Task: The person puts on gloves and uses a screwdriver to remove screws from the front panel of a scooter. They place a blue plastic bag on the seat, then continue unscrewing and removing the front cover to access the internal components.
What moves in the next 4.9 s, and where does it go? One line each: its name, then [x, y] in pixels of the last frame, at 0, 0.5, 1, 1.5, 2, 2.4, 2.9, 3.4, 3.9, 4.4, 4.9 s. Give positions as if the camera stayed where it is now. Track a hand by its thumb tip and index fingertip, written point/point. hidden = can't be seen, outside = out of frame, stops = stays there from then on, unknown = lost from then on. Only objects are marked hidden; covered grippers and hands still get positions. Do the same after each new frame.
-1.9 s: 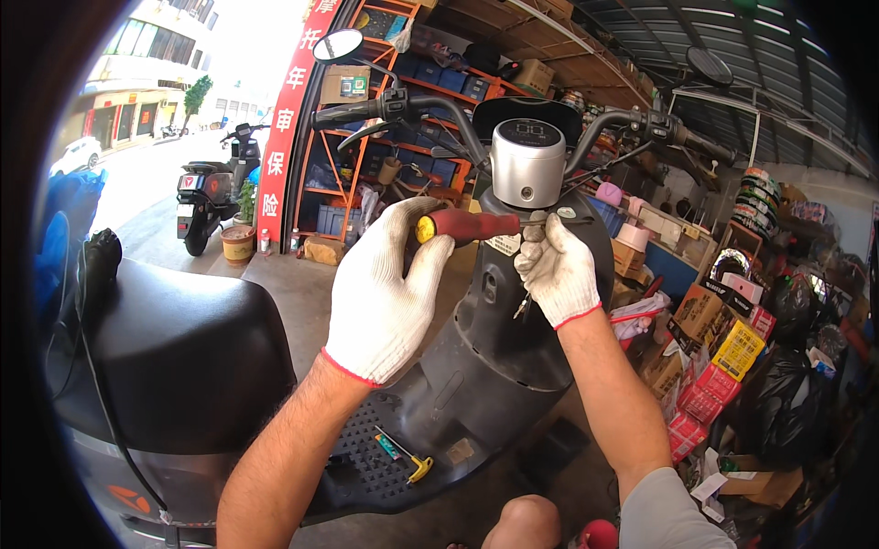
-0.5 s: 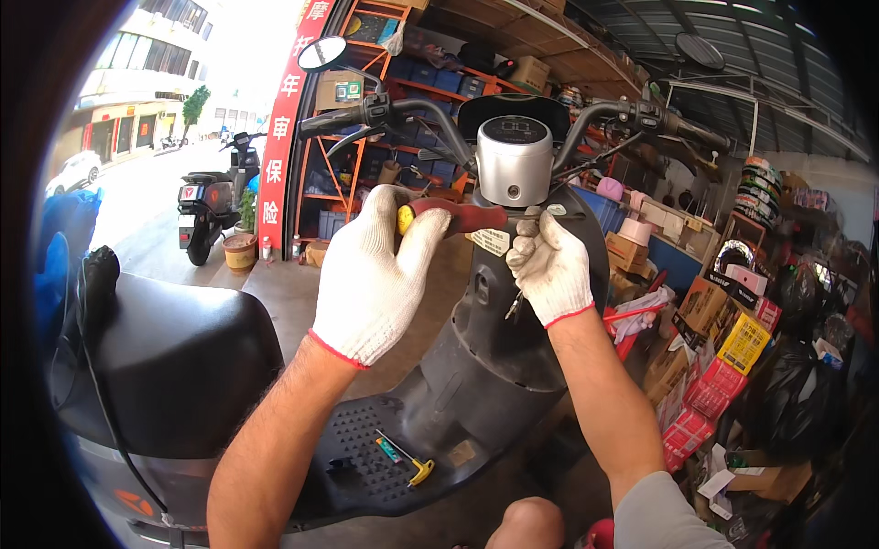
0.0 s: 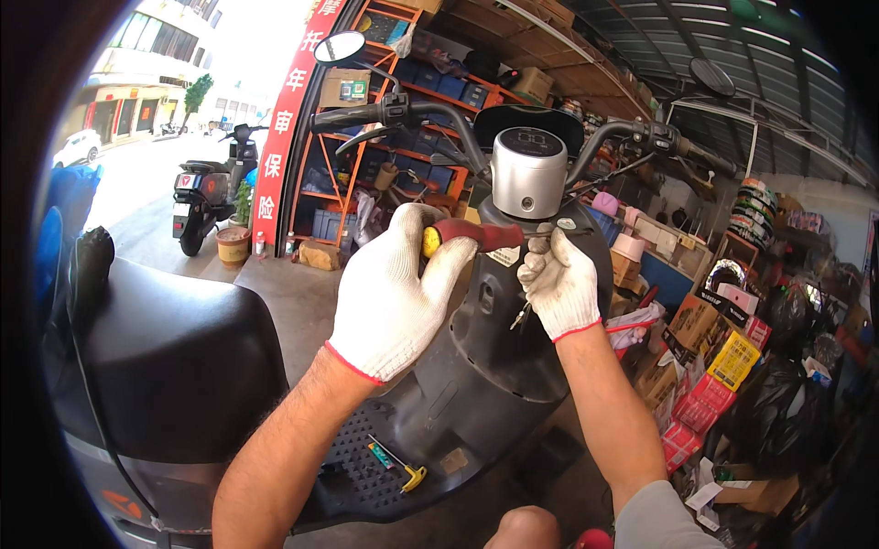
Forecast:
long red-handled screwdriver: [508, 235] [506, 234] [512, 224] [514, 215] [504, 215] [504, 213] [504, 222] [508, 215] [501, 226] stops
left hand: [456, 243]/[437, 226] [455, 238]/[437, 224] [464, 239]/[456, 192] [470, 202]/[444, 190] [455, 196]/[446, 184] [454, 202]/[448, 186] [452, 202]/[440, 189] [462, 202]/[451, 182] [450, 217]/[440, 206] [441, 197]/[430, 218] [440, 222]/[431, 196]
right hand: [560, 228]/[545, 226] [560, 229]/[546, 227] [563, 223]/[550, 221] [549, 213]/[535, 209] [536, 211]/[516, 213] [544, 209]/[526, 211] [543, 214]/[529, 219] [546, 214]/[535, 213] stops

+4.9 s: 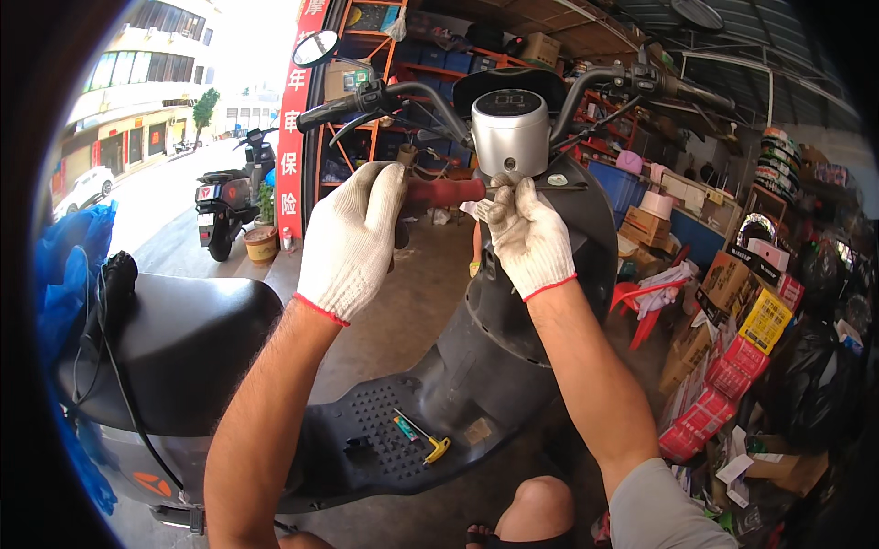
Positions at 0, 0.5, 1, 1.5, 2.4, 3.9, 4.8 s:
long red-handled screwdriver: [474, 191] [475, 193] [476, 194] [477, 195] [459, 203] [367, 416] [336, 429]
left hand: [405, 195]/[401, 172] [413, 196]/[404, 169] [409, 210]/[402, 159] [415, 218]/[403, 163] [385, 221]/[378, 184] [349, 444]/[354, 435] [328, 442]/[331, 442]
right hand: [531, 175]/[515, 173] [534, 176]/[518, 173] [531, 176]/[516, 174] [531, 176]/[516, 174] [522, 176]/[508, 185] [404, 426]/[412, 423] [548, 485]/[556, 482]

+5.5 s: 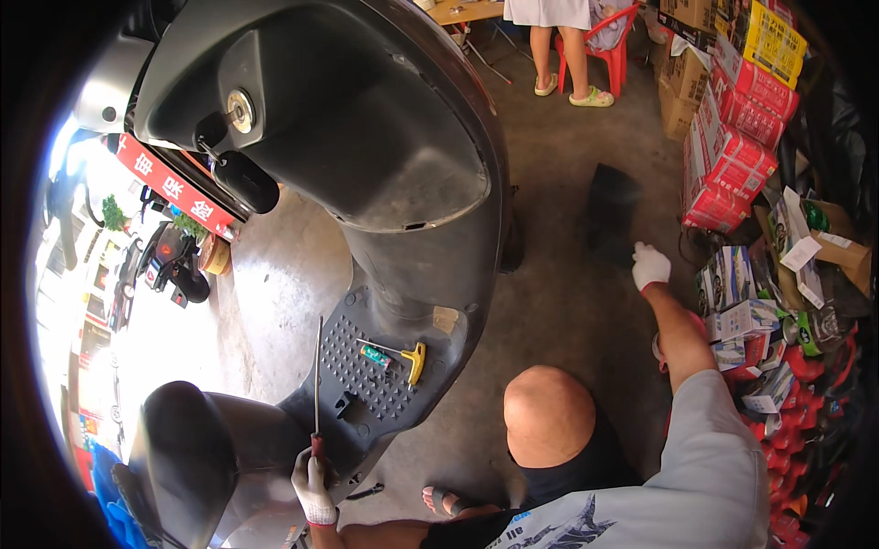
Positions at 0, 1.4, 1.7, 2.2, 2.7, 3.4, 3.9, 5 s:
long red-handled screwdriver: [317, 431] [412, 408] [496, 383] [466, 423] [529, 411] hidden hidden hidden
black plastic cover panel: [613, 215] [663, 244] stops
left hand: [313, 456]/[321, 451] [417, 456]/[392, 418] [464, 441]/[458, 408] [477, 477]/[472, 469] [494, 465]/[495, 466] [388, 512]/[393, 506] [245, 261]/[253, 257] [315, 257]/[308, 292]
right hand: [639, 257]/[640, 255] [430, 413]/[421, 403] [477, 404]/[470, 395] [500, 426]/[489, 420] [551, 412]/[546, 409] [747, 444]/[739, 440] [789, 399]/[786, 403] [678, 68]/[675, 74]

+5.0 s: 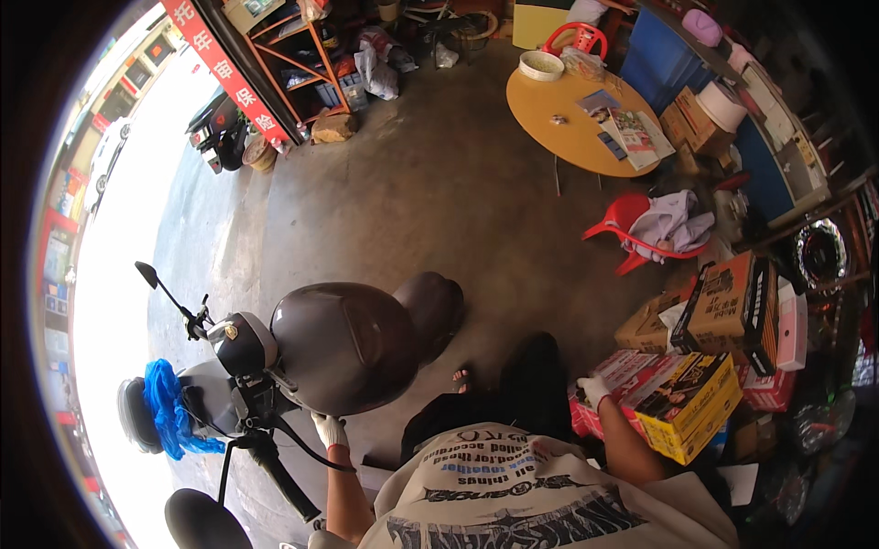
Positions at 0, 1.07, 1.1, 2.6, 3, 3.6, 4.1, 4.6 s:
long red-handled screwdriver: hidden [507, 259] [508, 266] [451, 342] stops
left hand: [329, 400]/[323, 397] [485, 358]/[485, 359] [486, 357]/[485, 357] [429, 354]/[423, 358] stops
right hand: [578, 381]/[578, 377] [519, 258]/[520, 264] [519, 262]/[521, 268] [462, 334]/[458, 345] stops

